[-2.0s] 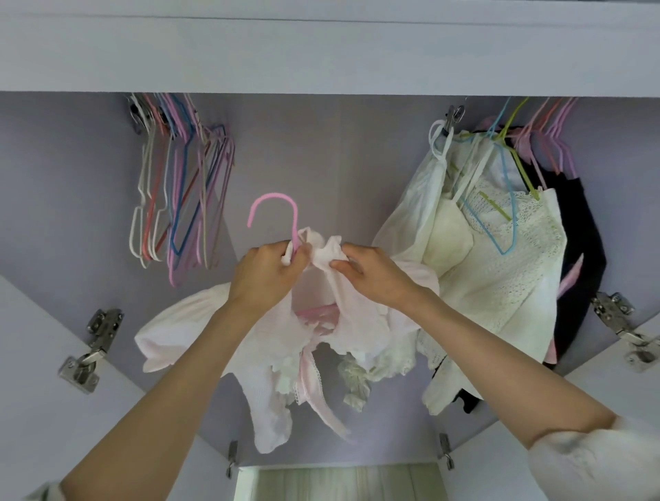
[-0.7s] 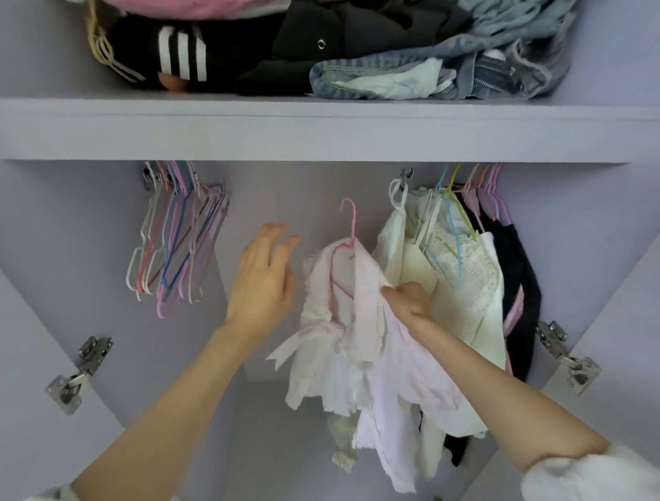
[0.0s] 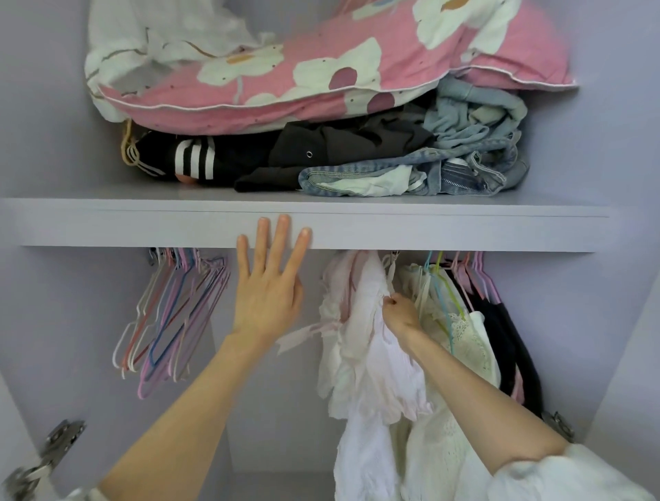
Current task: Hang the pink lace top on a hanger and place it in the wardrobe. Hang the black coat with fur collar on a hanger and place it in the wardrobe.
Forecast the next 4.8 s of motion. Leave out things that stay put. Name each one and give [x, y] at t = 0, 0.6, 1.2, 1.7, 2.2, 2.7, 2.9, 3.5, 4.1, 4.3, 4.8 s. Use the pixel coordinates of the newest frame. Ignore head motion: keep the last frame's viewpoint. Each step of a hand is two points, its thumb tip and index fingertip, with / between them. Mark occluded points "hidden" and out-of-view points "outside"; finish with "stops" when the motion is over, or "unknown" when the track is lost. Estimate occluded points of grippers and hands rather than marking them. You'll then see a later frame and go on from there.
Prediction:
pink lace top: [366, 356] [413, 371] [409, 367] stops
pink plastic hanger: [361, 256] [432, 262] [422, 261] stops
left hand: [285, 274]/[300, 223] [282, 275]/[298, 224] [296, 373]/[301, 335] outside unknown
right hand: [389, 298]/[380, 300] [445, 314]/[454, 316] [448, 393]/[457, 382] outside unknown

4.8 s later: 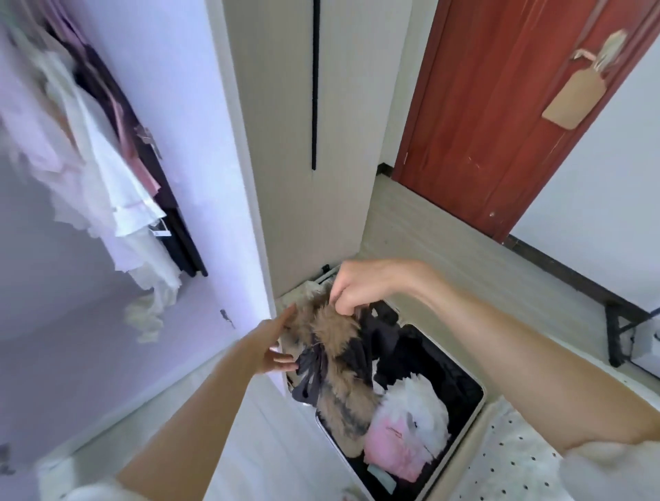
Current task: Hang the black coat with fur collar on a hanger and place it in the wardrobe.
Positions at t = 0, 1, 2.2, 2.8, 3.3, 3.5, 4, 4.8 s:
black coat with fur collar: [335, 362] outside outside outside outside outside outside outside
left hand: [299, 308]/[290, 328] outside outside outside outside outside outside outside
right hand: [347, 311]/[355, 299] [11, 280]/[5, 253] outside outside outside outside outside outside

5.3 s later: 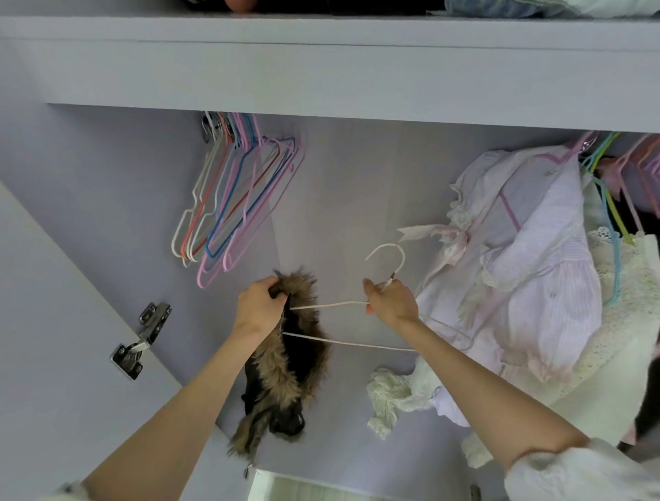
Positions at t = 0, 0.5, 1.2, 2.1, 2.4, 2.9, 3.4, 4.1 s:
black coat with fur collar: [287, 362] [305, 356] [311, 351] [295, 344] [325, 335] [350, 327] [356, 338] [363, 339]
white wire hanger: [376, 315] [356, 310] [346, 233] [297, 260] [313, 270] [335, 266] [329, 283] [320, 266]
left hand: [282, 289]/[284, 280] [321, 294]/[320, 281] [324, 209]/[317, 241] [271, 230]/[255, 254] [290, 250]/[286, 269] [313, 244]/[310, 254] [305, 263]/[302, 274] [285, 274]/[298, 273]
right hand: [369, 276]/[366, 306] [365, 244]/[363, 291] [342, 299]/[341, 262] [373, 280]/[377, 281] [416, 289]/[411, 284] [438, 258]/[430, 257] [441, 250]/[435, 251] [416, 282]/[421, 283]

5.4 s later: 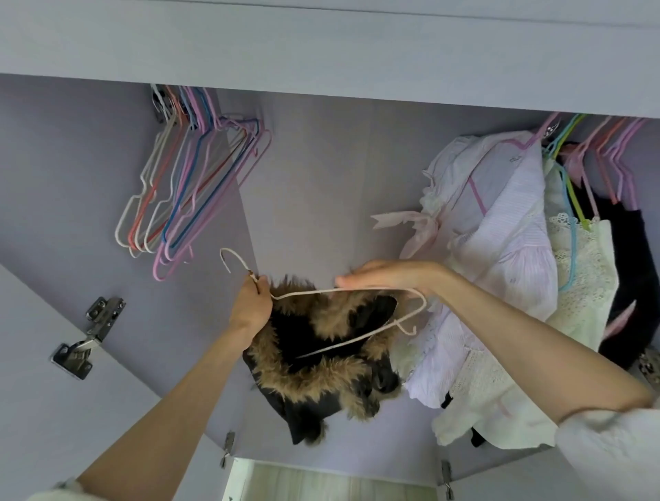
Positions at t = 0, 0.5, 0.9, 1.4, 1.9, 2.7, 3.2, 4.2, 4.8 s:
black coat with fur collar: [322, 351] [315, 352] [307, 343] [311, 370] [306, 381] [324, 397] [338, 410] [341, 389] [338, 376]
white wire hanger: [294, 310] [303, 300] [300, 296] [308, 305] [300, 321] [403, 335] [391, 353] [303, 303] [313, 299]
left hand: [264, 273]/[268, 284] [228, 328]/[231, 311] [212, 330]/[213, 322] [222, 353]/[228, 348] [176, 374]/[184, 362] [194, 350]/[200, 347] [245, 337]/[255, 334] [276, 300]/[278, 301] [279, 293]/[275, 286]
right hand: [335, 286]/[336, 303] [363, 285]/[344, 282] [375, 286]/[356, 279] [372, 285]/[357, 279] [377, 305]/[359, 295] [386, 304]/[430, 321] [373, 320]/[419, 345] [443, 288]/[415, 313] [425, 305]/[427, 301]

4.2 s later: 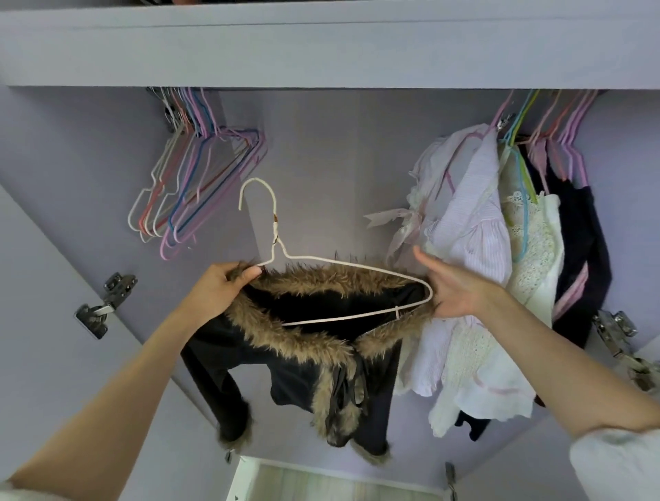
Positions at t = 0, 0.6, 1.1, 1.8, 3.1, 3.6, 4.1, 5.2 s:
black coat with fur collar: [315, 346] [315, 339] [306, 339] [309, 326] [317, 328] [318, 332] [306, 327] [343, 323]
white wire hanger: [284, 274] [294, 272] [306, 267] [284, 253] [287, 268] [297, 259] [292, 252] [313, 225]
left hand: [260, 269]/[263, 273] [262, 264]/[261, 261] [250, 262]/[261, 248] [234, 256]/[244, 241] [269, 261]/[267, 274] [285, 249]/[277, 268] [274, 245]/[269, 267] [262, 232]/[273, 221]
right hand: [401, 253]/[384, 283] [395, 278]/[399, 275] [383, 265]/[383, 268] [401, 278]/[396, 285] [414, 275]/[408, 276] [397, 262]/[395, 267] [366, 261]/[373, 242] [419, 239]/[439, 260]

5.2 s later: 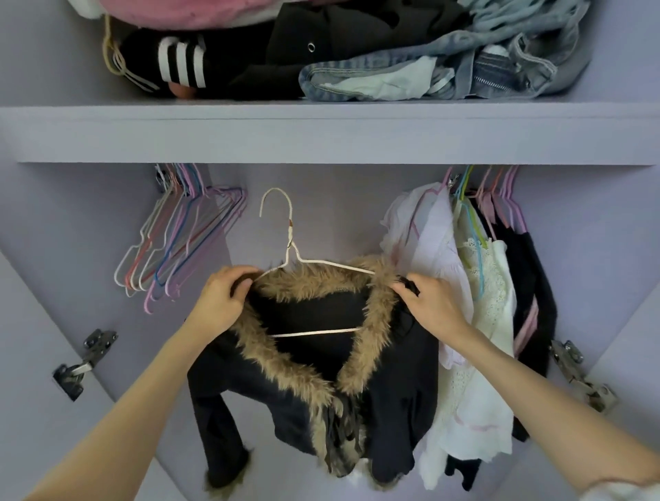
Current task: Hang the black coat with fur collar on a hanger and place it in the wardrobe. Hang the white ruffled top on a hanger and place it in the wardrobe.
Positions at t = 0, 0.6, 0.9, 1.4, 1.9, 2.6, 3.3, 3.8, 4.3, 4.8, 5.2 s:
black coat with fur collar: [325, 367] [407, 286] [407, 300] [404, 313] stops
white wire hanger: [294, 274] [429, 208] [432, 212] [422, 211] stops
left hand: [247, 282]/[257, 271] [310, 191]/[314, 136] [315, 196]/[313, 132] [315, 285]/[321, 246] outside outside outside outside outside unknown
right hand: [390, 283]/[408, 301] [464, 224]/[461, 243] [443, 251]/[449, 250] [454, 335]/[440, 341] outside unknown

